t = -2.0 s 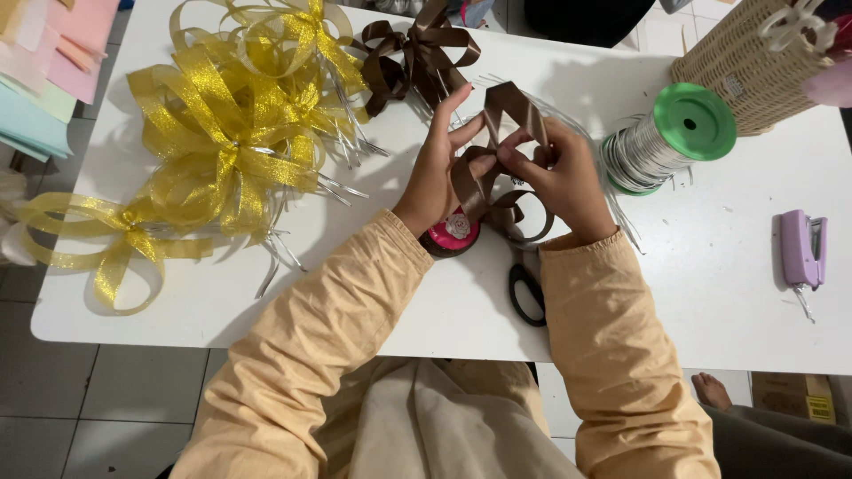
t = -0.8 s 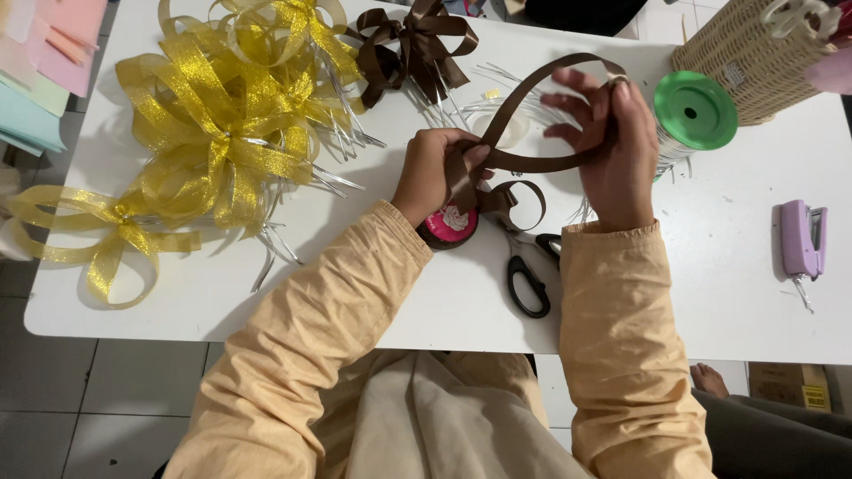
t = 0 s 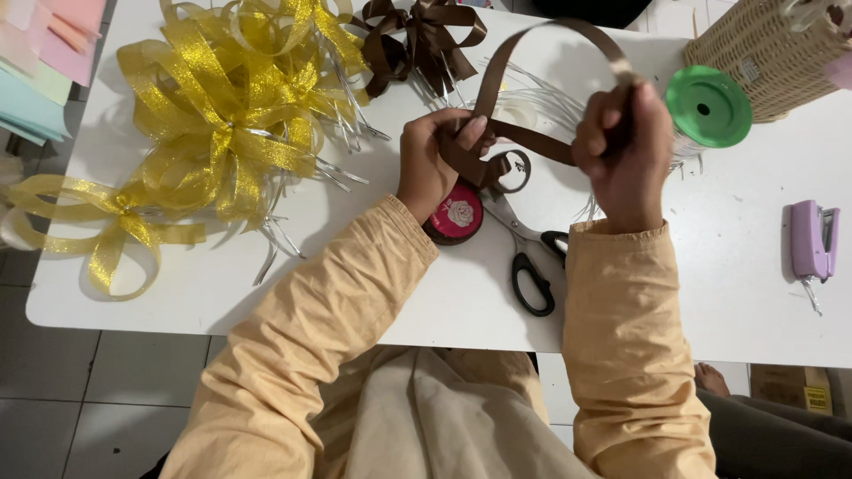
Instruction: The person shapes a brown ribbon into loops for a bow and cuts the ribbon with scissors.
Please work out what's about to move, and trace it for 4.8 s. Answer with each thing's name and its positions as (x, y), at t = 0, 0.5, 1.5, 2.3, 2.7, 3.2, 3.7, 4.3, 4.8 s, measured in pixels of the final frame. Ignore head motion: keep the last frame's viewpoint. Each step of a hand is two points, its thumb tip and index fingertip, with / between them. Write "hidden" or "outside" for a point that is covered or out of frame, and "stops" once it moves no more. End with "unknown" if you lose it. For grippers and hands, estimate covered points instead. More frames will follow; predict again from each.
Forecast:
brown satin ribbon: (490, 126) (507, 126) (511, 144) (502, 132) (502, 130) (502, 129) (452, 79) (391, 65) (427, 63)
left hand: (486, 120)/(486, 128) (504, 125)/(504, 124) (503, 139)/(498, 132) (497, 128)/(495, 128) (498, 130)/(493, 124) (496, 126)/(491, 141) (448, 76)/(448, 82) (381, 53)/(389, 65) (425, 66)/(432, 63)
right hand: (634, 89)/(612, 125) (515, 117)/(528, 122) (605, 97)/(605, 103) (514, 129)/(523, 139) (511, 131)/(524, 142) (500, 126)/(519, 124) (533, 116)/(533, 68) (614, 237)/(618, 214) (703, 349)/(713, 250)

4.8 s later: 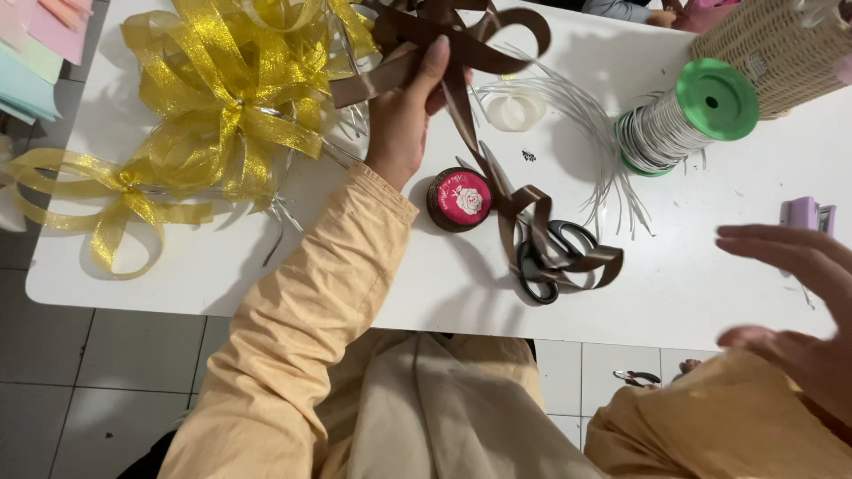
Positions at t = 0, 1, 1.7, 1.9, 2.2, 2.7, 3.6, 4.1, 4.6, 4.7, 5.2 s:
brown satin ribbon: (445, 45) (499, 98) (520, 130) (520, 127) (527, 135) (509, 104) (503, 106) (509, 101) (505, 103) (507, 104) (513, 103)
left hand: (443, 48)/(448, 46) (504, 97)/(498, 112) (516, 125)/(515, 131) (514, 121)/(514, 126) (523, 137)/(523, 141) (499, 99)/(499, 99) (498, 97)/(495, 120) (496, 97)/(497, 115) (493, 96)/(495, 122) (499, 97)/(497, 122) (508, 98)/(502, 124)
right hand: (712, 336)/(726, 239) (510, 107)/(526, 91) (714, 57)/(706, 72) (755, 47)/(739, 35) (759, 59)/(751, 67) (525, 105)/(534, 121) (512, 109)/(525, 105) (515, 103)/(520, 105) (509, 108)/(514, 108) (513, 109)/(517, 109) (519, 110)/(526, 109)

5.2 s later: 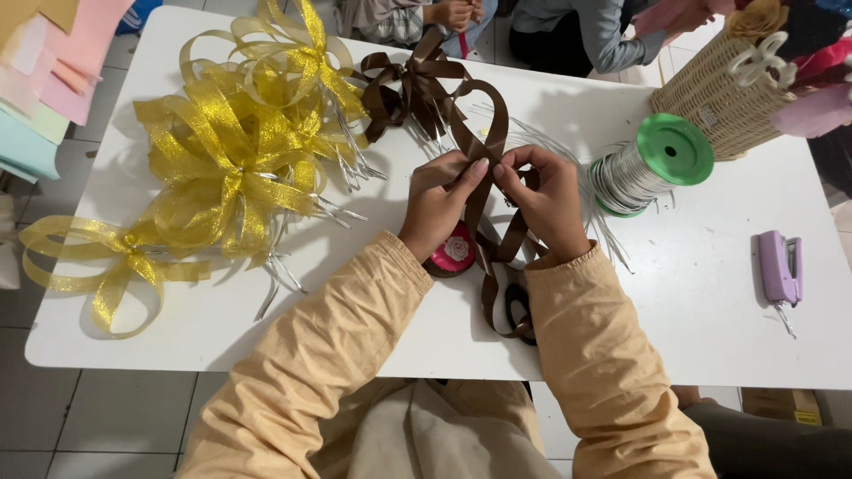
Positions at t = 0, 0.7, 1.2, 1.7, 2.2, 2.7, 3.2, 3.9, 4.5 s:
brown satin ribbon: (489, 161) (483, 158) (475, 156) (417, 112) (403, 111) (398, 111) (426, 124) (491, 168) (498, 176)
left hand: (483, 158)/(480, 180) (482, 156)/(481, 172) (480, 153)/(477, 173) (414, 118)/(414, 111) (400, 112)/(395, 104) (390, 109)/(389, 104) (425, 124)/(425, 121) (484, 165)/(476, 165) (498, 172)/(492, 169)
right hand: (495, 166)/(501, 165) (490, 166)/(500, 149) (482, 170)/(507, 142) (488, 184)/(484, 184) (527, 245)/(520, 243) (528, 194)/(553, 197) (590, 282)/(587, 290) (513, 179)/(505, 177) (508, 178)/(522, 169)

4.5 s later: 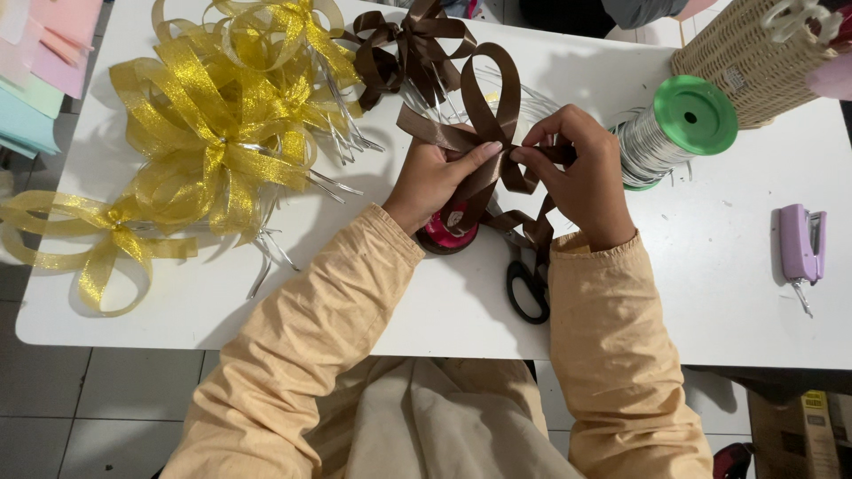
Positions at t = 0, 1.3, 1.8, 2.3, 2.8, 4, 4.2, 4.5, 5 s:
brown satin ribbon: (501, 146) (503, 152) (503, 156) (493, 145) (486, 139) (491, 146) (489, 140) stops
left hand: (500, 142)/(493, 138) (502, 153)/(487, 162) (511, 157)/(499, 150) (493, 142)/(486, 127) (483, 136)/(474, 126) (484, 136)/(474, 139) (491, 133)/(473, 141) (492, 131)/(470, 138) (481, 128)/(468, 138)
right hand: (511, 149)/(527, 138) (518, 156)/(524, 151) (514, 157)/(522, 152) (544, 149)/(552, 104) (549, 126)/(535, 120) (513, 143)/(536, 130) (524, 125)/(543, 123) (533, 112)/(550, 115) (526, 127)/(540, 111)

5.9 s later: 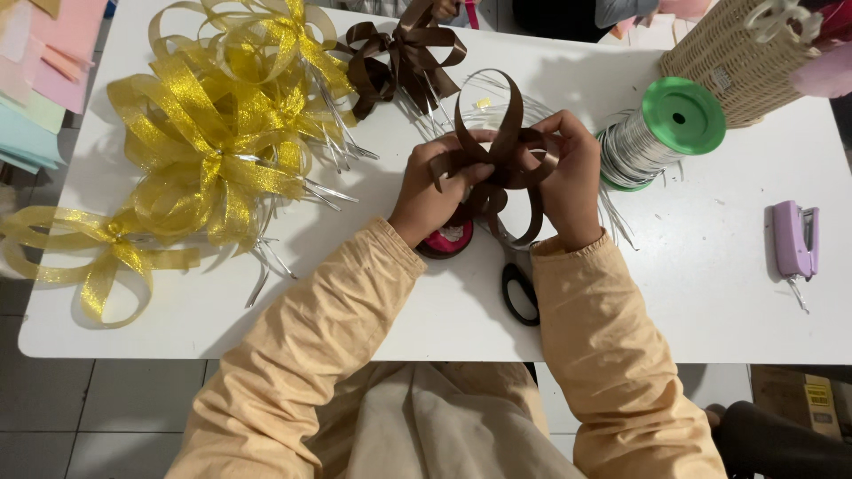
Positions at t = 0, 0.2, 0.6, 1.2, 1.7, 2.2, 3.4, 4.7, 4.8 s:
brown satin ribbon: (498, 164) (498, 162) (505, 167) (485, 155) (482, 153) (491, 161) (490, 159) (468, 141) (470, 143)
left hand: (500, 161)/(502, 152) (499, 168)/(496, 161) (501, 176)/(496, 170) (477, 149)/(475, 145) (474, 148)/(464, 146) (490, 158)/(482, 156) (484, 153)/(480, 148) (461, 133)/(449, 140) (463, 135)/(451, 142)
right hand: (518, 142)/(534, 136) (500, 161)/(512, 141) (524, 150)/(537, 134) (534, 124)/(541, 126) (495, 141)/(506, 139) (505, 155)/(528, 155) (504, 145)/(518, 149) (494, 154)/(497, 140) (478, 161)/(488, 131)

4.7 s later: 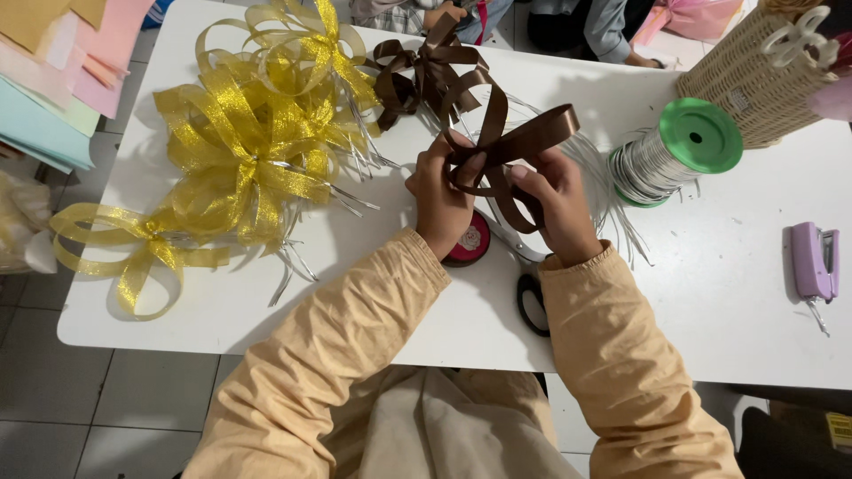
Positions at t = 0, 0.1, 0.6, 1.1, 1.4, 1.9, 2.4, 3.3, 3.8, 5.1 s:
brown satin ribbon: (490, 154) (492, 157) (500, 158) (506, 162) (508, 164) (463, 159) (480, 204) (448, 114) (450, 114) (480, 147)
left hand: (483, 146)/(471, 153) (485, 148)/(473, 154) (493, 158)/(481, 158) (506, 164)/(490, 169) (503, 168)/(490, 176) (466, 160)/(436, 164) (473, 207)/(474, 193) (446, 111)/(433, 117) (450, 109)/(442, 105) (487, 143)/(449, 168)
right hand: (514, 167)/(518, 154) (499, 173)/(509, 145) (503, 164)/(509, 154) (508, 159)/(516, 157) (507, 162)/(517, 159) (599, 133)/(595, 130) (553, 160)/(539, 145) (591, 142)/(586, 129) (613, 142)/(602, 144) (611, 165)/(614, 163)

